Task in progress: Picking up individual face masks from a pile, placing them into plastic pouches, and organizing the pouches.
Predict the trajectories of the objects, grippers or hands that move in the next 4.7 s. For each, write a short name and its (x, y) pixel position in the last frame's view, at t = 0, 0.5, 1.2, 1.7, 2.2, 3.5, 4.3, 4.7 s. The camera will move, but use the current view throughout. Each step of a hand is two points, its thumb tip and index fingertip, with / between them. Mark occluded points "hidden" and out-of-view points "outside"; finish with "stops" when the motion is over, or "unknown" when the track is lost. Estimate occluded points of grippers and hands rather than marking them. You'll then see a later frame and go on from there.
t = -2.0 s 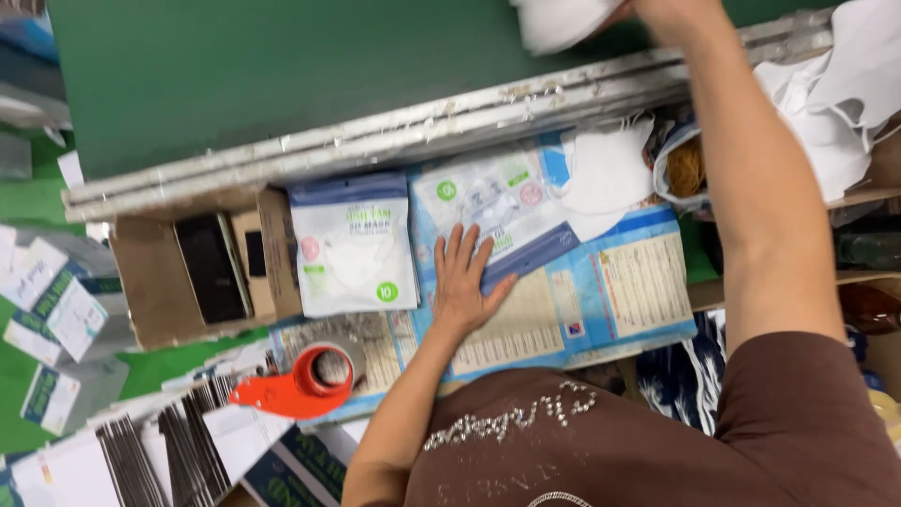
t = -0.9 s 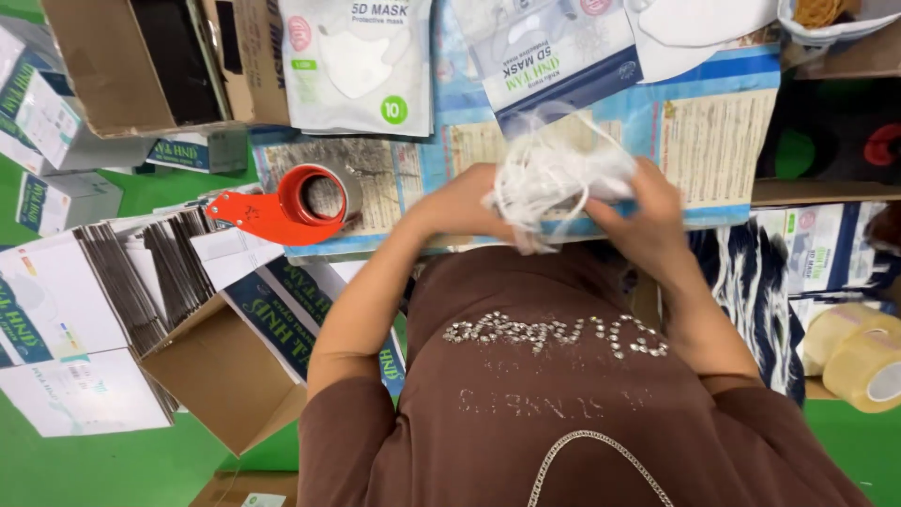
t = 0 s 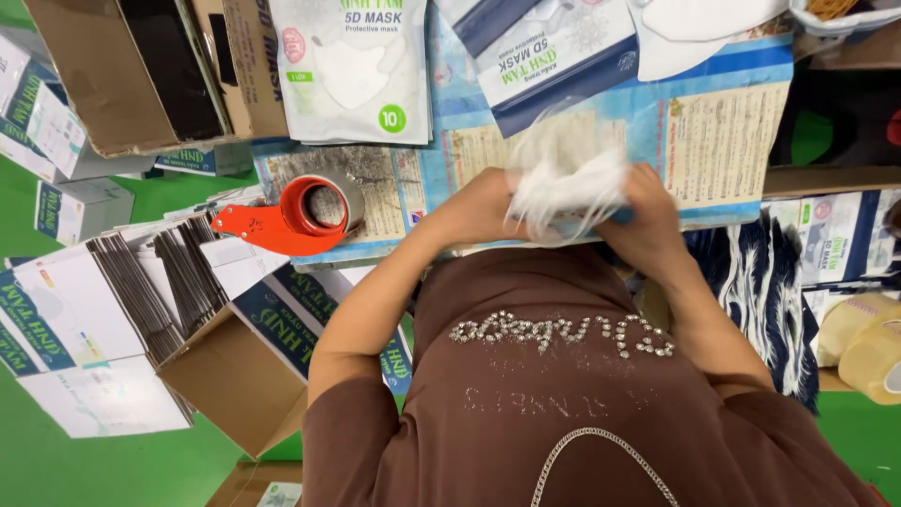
stack of white face masks: (566, 190) (642, 115) (649, 77) (657, 119) (607, 180) hidden hidden hidden
white and blue mask pouch: (542, 49) (544, 45) (535, 18) (538, 48) (539, 165) (547, 181) (338, 48) (313, 76)
left hand: (541, 221)/(562, 199) (515, 45)/(528, 21) (567, 87)/(563, 71) (590, 134)/(589, 119) (604, 232)/(606, 201) (550, 175)/(536, 168) (327, 82)/(269, 65) (461, 114)/(430, 75)
right hand: (585, 213)/(594, 176) (591, 147)/(586, 119) (598, 115)/(601, 82) (603, 150)/(604, 123) (588, 207)/(594, 155) (635, 200)/(635, 177) (585, 169)/(584, 142) outside

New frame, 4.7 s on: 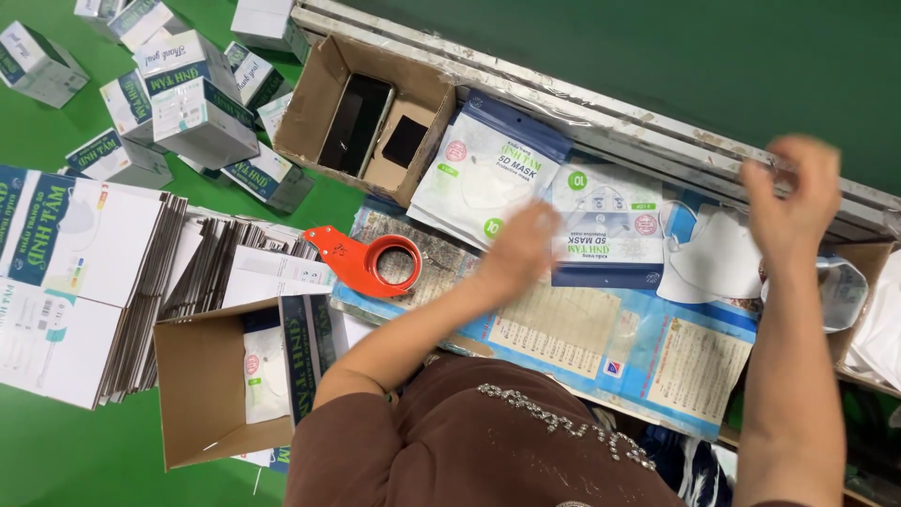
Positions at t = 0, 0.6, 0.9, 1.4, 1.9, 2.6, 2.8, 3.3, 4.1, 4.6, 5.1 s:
stack of white face masks: hidden hidden hidden hidden hidden (874, 82) (874, 82) (831, 129) (768, 198) (597, 323) (576, 340)
left hand: (561, 256)/(558, 223) (595, 309)/(595, 250) (596, 302)/(588, 243) (592, 294)/(586, 244) (591, 294)/(584, 246) (592, 292)/(586, 244) (592, 292)/(586, 245) (590, 297)/(591, 255) (595, 288)/(586, 235) (574, 328)/(594, 292) (560, 348)/(569, 320)
right hand: (749, 174)/(773, 158) (742, 130)/(794, 99) (747, 131)/(795, 104) (751, 132)/(798, 103) (755, 134)/(799, 103) (761, 132)/(803, 102) (761, 133)/(804, 101) (730, 131)/(791, 80) (757, 239)/(779, 213) (599, 350)/(634, 302) (581, 356)/(602, 320)

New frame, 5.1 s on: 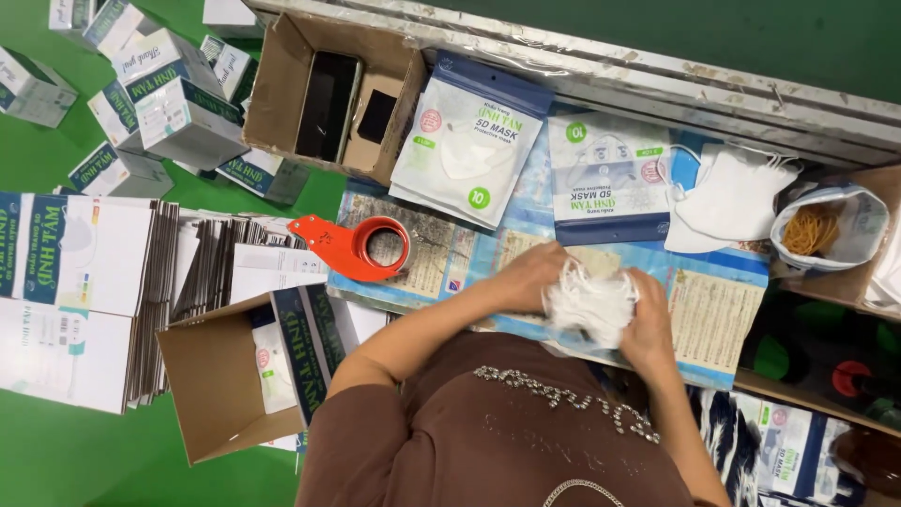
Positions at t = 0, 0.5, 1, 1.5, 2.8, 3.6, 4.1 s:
stack of white face masks: (591, 300) (602, 314) (708, 273) (678, 269) hidden hidden hidden
white and blue mask pouch: (610, 179) (610, 179) (631, 199) (616, 177) (622, 300) (624, 323) (624, 286)
left hand: (577, 310)/(583, 279) (585, 320)/(602, 289) (605, 241)/(621, 222) (608, 229)/(613, 222) (652, 348)/(667, 317) (659, 311)/(646, 303) (611, 275)/(601, 255)
right hand: (600, 315)/(618, 275) (595, 324)/(611, 296) (662, 283)/(653, 274) (635, 276)/(636, 263) (647, 322)/(646, 314) (661, 330)/(665, 333) (702, 334)/(692, 345)

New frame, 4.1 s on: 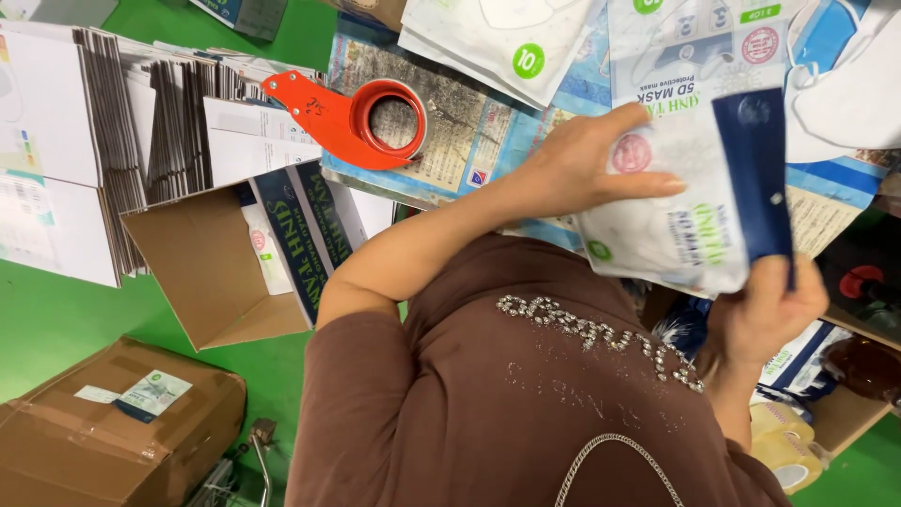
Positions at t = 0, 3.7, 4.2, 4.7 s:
white and blue mask pouch: (683, 194) outside stops
left hand: (674, 184)/(664, 150) (704, 161)/(711, 103) (707, 146)/(715, 91) (718, 131)/(732, 62)

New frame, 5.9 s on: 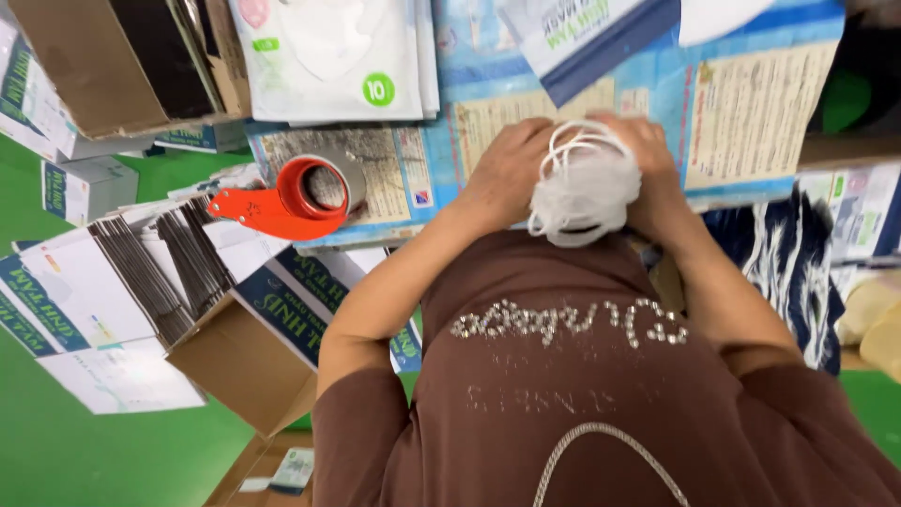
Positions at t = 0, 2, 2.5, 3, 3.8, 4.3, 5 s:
white and blue mask pouch: (584, 35) (573, 59) (620, 162) (594, 226) (419, 42) (388, 51) hidden
stack of filled mask pouches: (338, 54) (338, 54) (338, 54) (338, 54) (338, 54) (372, 74) (583, 119)
left hand: (562, 184)/(577, 137) (706, 115)/(707, 63) (684, 134)/(660, 86) (631, 169)/(619, 145) (328, 39)/(300, 39) (297, 57)/(280, 35) (528, 184)/(450, 110)

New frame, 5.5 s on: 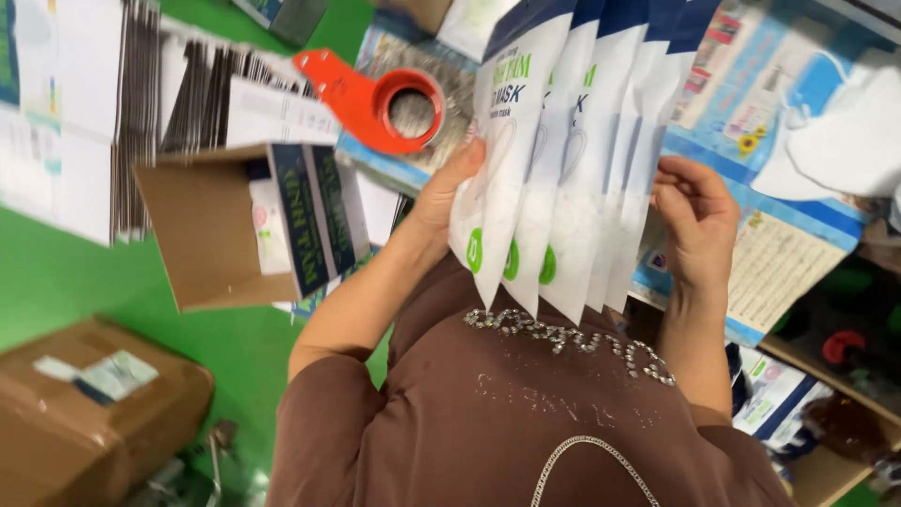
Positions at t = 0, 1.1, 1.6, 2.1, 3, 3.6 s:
stack of filled mask pouches: (570, 155) hidden hidden hidden hidden (378, 278)
stack of empty mask pouches: hidden hidden (806, 486) outside (845, 473) (673, 281)
left hand: (475, 150)/(512, 132) (263, 250)/(260, 215) unknown
right hand: (663, 195)/(666, 166) (598, 287)/(606, 272) (783, 467)/(813, 466) outside outside (685, 313)/(703, 312)

